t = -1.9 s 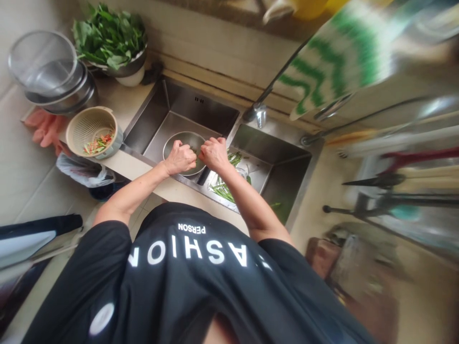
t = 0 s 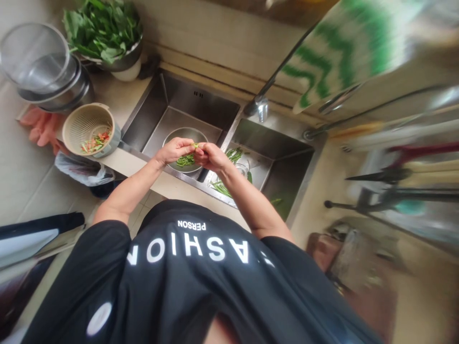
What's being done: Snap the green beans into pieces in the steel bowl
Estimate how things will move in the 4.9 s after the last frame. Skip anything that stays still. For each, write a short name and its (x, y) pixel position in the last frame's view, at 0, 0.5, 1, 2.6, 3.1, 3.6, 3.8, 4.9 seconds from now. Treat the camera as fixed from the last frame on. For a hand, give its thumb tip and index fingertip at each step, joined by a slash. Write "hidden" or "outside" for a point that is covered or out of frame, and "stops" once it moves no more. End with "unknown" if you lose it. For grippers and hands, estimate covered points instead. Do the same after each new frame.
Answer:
thick green bean: hidden hidden hidden hidden hidden (248, 157) (238, 139) (193, 150)
left hand: (199, 147)/(191, 155) (196, 153)/(188, 161) (194, 151)/(190, 157) (183, 141)/(180, 139) (182, 143)/(182, 142) (184, 142)/(183, 141) (208, 139)/(204, 136) (189, 140)/(187, 137)
right hand: (195, 145)/(202, 153) (210, 139)/(209, 147) (206, 141)/(203, 143) (194, 138)/(191, 136) unknown

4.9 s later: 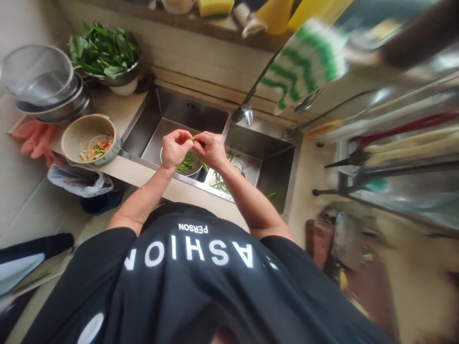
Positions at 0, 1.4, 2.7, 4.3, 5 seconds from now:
thick green bean: (196, 149) (195, 142) (198, 146) (201, 139) (203, 146)
left hand: (192, 140)/(190, 138) (198, 147)/(193, 143) (196, 147)/(192, 146) (206, 158)/(201, 155) (195, 149)/(195, 151)
right hand: (192, 141)/(191, 145) (196, 146)/(192, 147) (199, 136)/(198, 144) (200, 141)/(201, 145) (200, 150)/(205, 156)

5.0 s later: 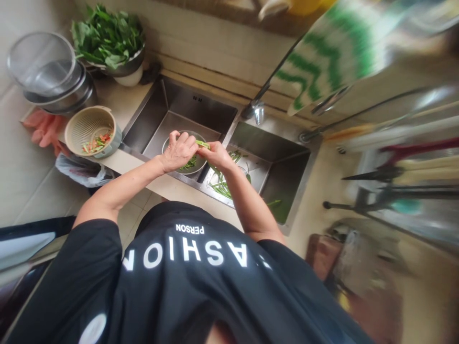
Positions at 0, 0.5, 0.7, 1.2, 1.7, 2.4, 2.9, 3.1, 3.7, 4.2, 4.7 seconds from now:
thick green bean: (202, 145) (201, 146) (207, 146) (201, 144) (203, 147) (208, 134) (202, 139) (199, 144) (197, 143) (198, 147) (197, 148)
left hand: (193, 148)/(194, 150) (192, 140)/(191, 147) (193, 141)/(195, 141) (193, 143)/(192, 139) (196, 151)/(193, 153) (199, 148)/(196, 152) (190, 152)/(188, 157) (184, 152)/(185, 150) (192, 143)/(192, 146) (193, 149)/(192, 149) (189, 147)/(187, 150)
right hand: (198, 149)/(203, 156) (197, 142)/(198, 149) (198, 142)/(196, 142) (199, 151)/(202, 157) (199, 151)/(205, 157) (201, 136)/(203, 139) (195, 148)/(197, 149) (197, 153)/(195, 153) (200, 147)/(198, 148) (200, 150)/(201, 155) (199, 148)/(198, 152)

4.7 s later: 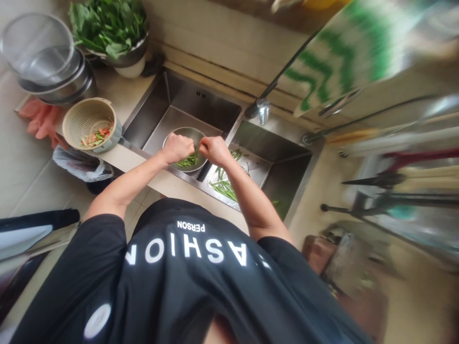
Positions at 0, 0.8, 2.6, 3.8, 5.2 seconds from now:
left hand: (191, 145)/(188, 148) (196, 153)/(191, 155) (186, 144)/(187, 143) (190, 145)/(190, 140) (196, 142)/(191, 140)

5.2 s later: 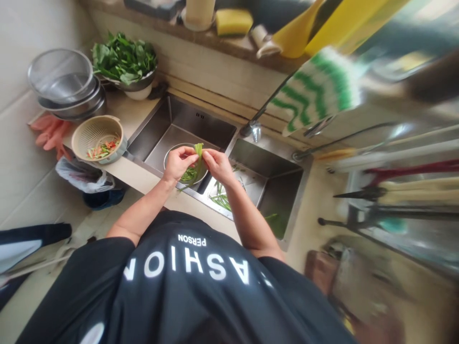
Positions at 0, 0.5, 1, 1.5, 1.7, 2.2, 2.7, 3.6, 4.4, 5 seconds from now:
long green bean: (199, 158) (200, 166) (198, 159) (198, 163) (202, 168) (200, 167) (204, 166) (206, 166) (205, 168) (205, 162)
left hand: (199, 155)/(195, 154) (206, 166)/(200, 161) (201, 159)/(197, 158) (197, 160)/(194, 159) (199, 159)/(195, 159) (199, 161)/(197, 162) (201, 155)/(197, 157) (202, 158)/(197, 157) (206, 159)/(200, 159) (205, 164)/(202, 162)
right hand: (201, 154)/(197, 157) (203, 152)/(201, 156) (199, 162)/(195, 165) (200, 160)/(197, 166) (200, 160)/(199, 167) (201, 163)/(200, 167) (204, 159)/(203, 165) (206, 162)/(205, 169) (205, 159)/(206, 171) (207, 155)/(207, 169)

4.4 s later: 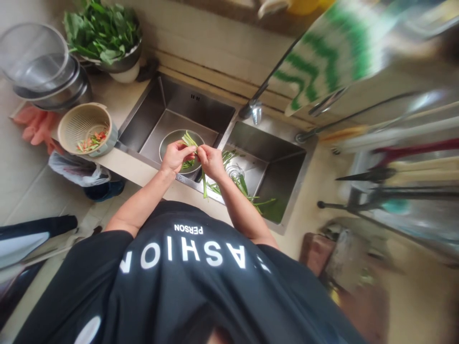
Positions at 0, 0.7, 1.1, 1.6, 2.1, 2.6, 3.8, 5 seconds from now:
long green bean: (199, 156) (198, 150) (190, 147) (201, 146) (203, 168) (199, 150) (190, 134) (178, 142)
left hand: (198, 146)/(192, 146) (198, 152)/(195, 150) (189, 145)/(185, 145) (194, 151)/(195, 150) (191, 142)/(188, 147) (181, 150)/(180, 149) (195, 147)/(194, 143) (186, 148)/(186, 147)
right hand: (198, 147)/(200, 160) (200, 142)/(201, 157) (222, 131)/(211, 137) (198, 152)/(194, 153) (190, 139)/(195, 146) (190, 148)/(186, 143) (193, 135)/(186, 127) (188, 153)/(188, 158)

